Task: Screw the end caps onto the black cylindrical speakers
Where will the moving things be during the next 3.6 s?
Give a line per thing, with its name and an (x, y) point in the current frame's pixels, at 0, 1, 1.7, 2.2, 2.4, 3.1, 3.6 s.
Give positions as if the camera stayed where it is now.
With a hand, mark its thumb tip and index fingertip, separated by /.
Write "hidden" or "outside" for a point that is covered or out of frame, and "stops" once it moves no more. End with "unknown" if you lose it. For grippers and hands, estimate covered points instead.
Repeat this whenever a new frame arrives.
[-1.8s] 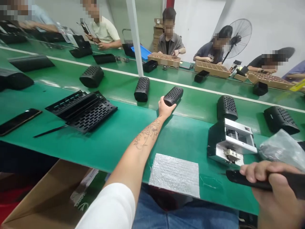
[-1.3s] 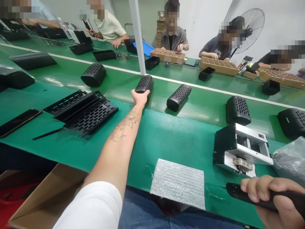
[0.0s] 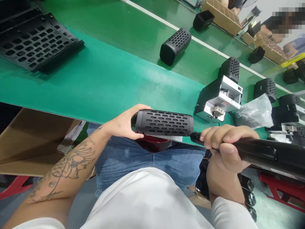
black electric screwdriver: (255, 151) (266, 130) (268, 115) (255, 165) (240, 160) (230, 147) (263, 123)
left hand: (143, 134)/(150, 109) (145, 135)/(151, 109) (150, 137)/(153, 108) (151, 136)/(154, 109) stops
right hand: (221, 143)/(226, 143) (260, 120)/(265, 122) (258, 105)/(258, 109) (255, 170)/(261, 159) (201, 155)/(208, 147) (180, 145)/(192, 142) (265, 110)/(266, 112)

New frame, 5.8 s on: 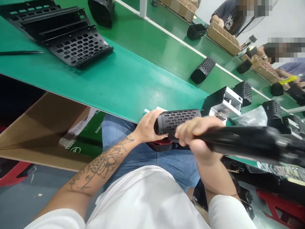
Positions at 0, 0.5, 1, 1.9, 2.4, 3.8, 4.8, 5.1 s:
black electric screwdriver: (241, 141) (268, 116) (294, 142) (256, 124) (255, 127) (247, 120) (246, 121) (270, 113)
left hand: (167, 134)/(164, 111) (173, 156)/(184, 156) (183, 132)/(188, 110) (184, 130)/(187, 109) (183, 131)/(188, 109) (175, 128)/(184, 109) stops
right hand: (188, 148)/(196, 136) (256, 103)/(254, 110) (282, 132)/(281, 132) (222, 120)/(231, 122) (217, 125)/(226, 126) (207, 121)/(213, 118) (217, 122)/(220, 119) (259, 103)/(257, 107)

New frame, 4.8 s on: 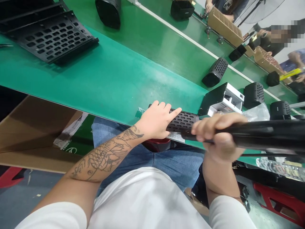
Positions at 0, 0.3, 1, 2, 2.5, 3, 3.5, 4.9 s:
black electric screwdriver: (253, 135) (276, 115) (282, 116) (223, 132) (195, 121) (197, 122) (269, 115) hidden
black cylindrical speaker: (173, 120) (173, 120) (172, 120) (170, 120) (167, 121) (167, 119) (172, 121) (184, 50)
black cylindrical speaker: (109, 11) (109, 11) (109, 11) (109, 11) (109, 11) (109, 11) (109, 11) (128, 10)
left hand: (170, 129)/(180, 110) (169, 129)/(179, 109) (157, 132)/(158, 101) (158, 132)/(160, 106) (159, 133)/(161, 108) (159, 132)/(159, 108) (155, 133)/(157, 108) (135, 20)/(118, 12)
right hand: (215, 134)/(219, 128) (264, 104)/(261, 108) (268, 104)/(262, 109) (167, 129)/(181, 123) (150, 125)/(165, 121) (150, 130)/(166, 123) (264, 101)/(259, 108) unknown

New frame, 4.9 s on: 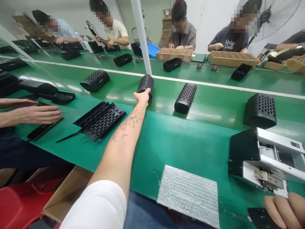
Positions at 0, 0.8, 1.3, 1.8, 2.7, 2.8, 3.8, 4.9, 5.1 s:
black cylindrical speaker: (145, 86) (191, 207) (191, 213) (190, 210) (190, 207) (190, 208) (190, 209) (189, 211) (189, 212)
left hand: (150, 91)/(139, 90) (164, 210)/(173, 174) (167, 215)/(175, 177) (167, 214)/(175, 176) (168, 213)/(173, 174) (170, 214)/(174, 176) (174, 216)/(174, 175) (175, 217)/(174, 178) (175, 216)/(174, 179)

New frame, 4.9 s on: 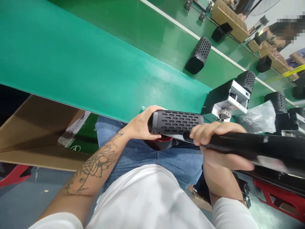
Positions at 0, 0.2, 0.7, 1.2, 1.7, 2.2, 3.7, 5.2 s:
black electric screwdriver: (250, 147) (274, 121) (279, 124) (261, 128) (209, 142) (206, 142) (288, 160) (280, 117)
left hand: (160, 135)/(163, 109) (160, 134)/(163, 109) (160, 134)/(163, 109) (161, 136)/(162, 109) (163, 137)/(164, 111) (162, 136)/(163, 110) (182, 133)/(187, 110) (183, 133)/(187, 109)
right hand: (276, 174)/(220, 132) outside/(278, 109) (298, 121)/(273, 114) unknown

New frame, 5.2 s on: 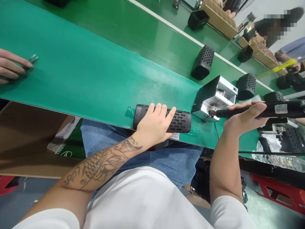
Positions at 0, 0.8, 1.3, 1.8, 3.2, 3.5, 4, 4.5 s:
black electric screwdriver: (262, 111) (227, 138) (219, 135) (225, 135) hidden (159, 140) (153, 146) (280, 112)
black cylindrical speaker: (163, 119) (165, 120) (164, 120) (164, 120) (157, 120) (156, 120) (156, 120) (161, 122)
left hand: (172, 132)/(174, 108) (161, 131)/(170, 110) (161, 131)/(170, 109) (161, 128)/(169, 109) (147, 135)/(148, 106) (147, 135)/(148, 107) (148, 135)/(148, 107) (147, 135)/(146, 110)
right hand: (267, 103)/(251, 103) (245, 180)/(198, 128) (197, 177)/(179, 129) (244, 147)/(214, 115) unknown

